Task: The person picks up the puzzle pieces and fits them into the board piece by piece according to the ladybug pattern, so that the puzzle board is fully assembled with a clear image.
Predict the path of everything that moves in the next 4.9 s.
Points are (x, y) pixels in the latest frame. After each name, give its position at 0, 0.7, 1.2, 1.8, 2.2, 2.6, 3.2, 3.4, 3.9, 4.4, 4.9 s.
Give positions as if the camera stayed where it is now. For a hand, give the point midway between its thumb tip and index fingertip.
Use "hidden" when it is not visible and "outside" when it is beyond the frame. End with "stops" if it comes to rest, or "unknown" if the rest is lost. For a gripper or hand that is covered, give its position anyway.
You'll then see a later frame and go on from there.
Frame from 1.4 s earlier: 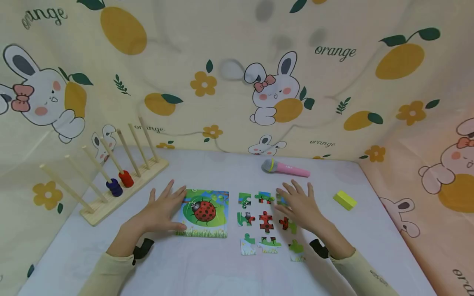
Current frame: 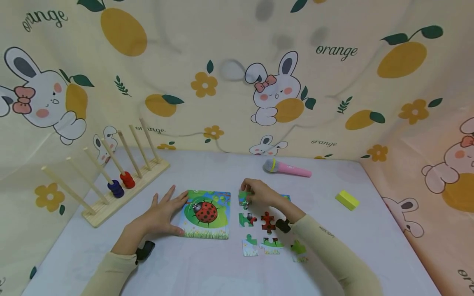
green corner puzzle piece: (244, 197) (202, 195) (195, 196) stops
right hand: (248, 195) (209, 190) (199, 195) (197, 198) (197, 200) (196, 200) (199, 207) (200, 211) unknown

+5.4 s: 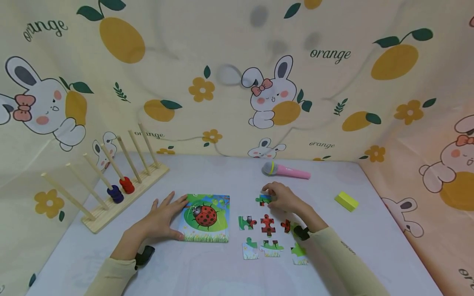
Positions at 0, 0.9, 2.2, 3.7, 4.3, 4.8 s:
blue-green edge puzzle piece: (264, 199) (261, 194) (206, 199) stops
right hand: (269, 198) (265, 194) (209, 201) (208, 201) (210, 215) (214, 211)

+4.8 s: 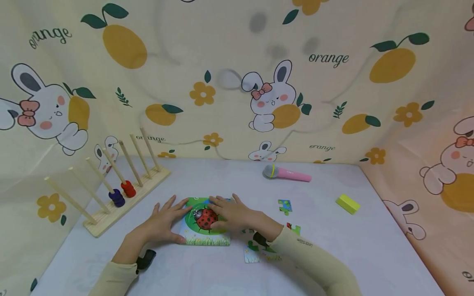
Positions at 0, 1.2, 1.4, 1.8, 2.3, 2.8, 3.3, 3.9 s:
blue corner puzzle piece: (284, 206) (285, 205) (284, 205) (285, 204) (284, 204) (239, 201) (221, 204) (222, 204)
right hand: (215, 214) (289, 204) (289, 204) (289, 204) (287, 202) (241, 199) (224, 204) (223, 207)

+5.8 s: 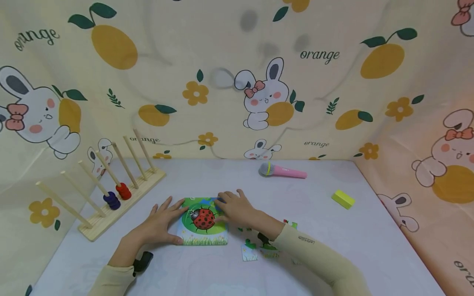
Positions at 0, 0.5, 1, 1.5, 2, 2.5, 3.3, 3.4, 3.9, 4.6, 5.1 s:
ladybug head puzzle piece: (244, 224) (244, 224) (244, 224) (243, 222) (244, 223) (245, 222) (194, 217) (191, 217) stops
right hand: (219, 211) (222, 221) (238, 217) (249, 222) (248, 223) (248, 224) (201, 216) (197, 217) (193, 215) (196, 218) (197, 221)

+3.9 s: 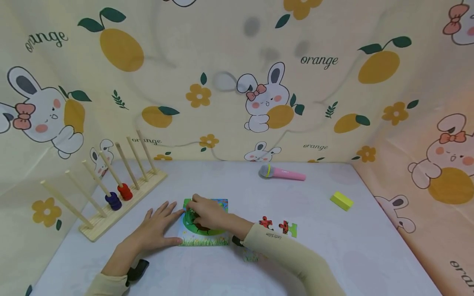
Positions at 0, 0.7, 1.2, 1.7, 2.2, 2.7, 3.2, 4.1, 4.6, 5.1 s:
right hand: (194, 216) (197, 219) (198, 222) (198, 223) (196, 222) (194, 234) (194, 243) unknown

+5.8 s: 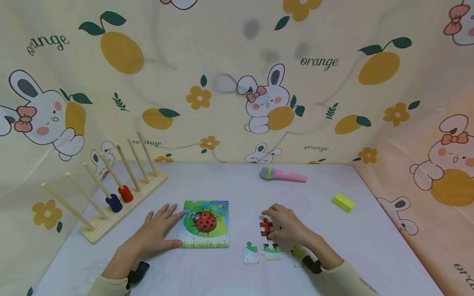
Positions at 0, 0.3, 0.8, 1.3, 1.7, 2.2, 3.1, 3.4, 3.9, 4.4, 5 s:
red spotted puzzle piece: (266, 228) (266, 227) (267, 226) (268, 226) (271, 225) (266, 226) (210, 214) (205, 218) stops
right hand: (270, 224) (268, 225) (269, 226) (270, 229) (272, 229) (267, 225) (212, 215) (207, 218) (207, 221) stops

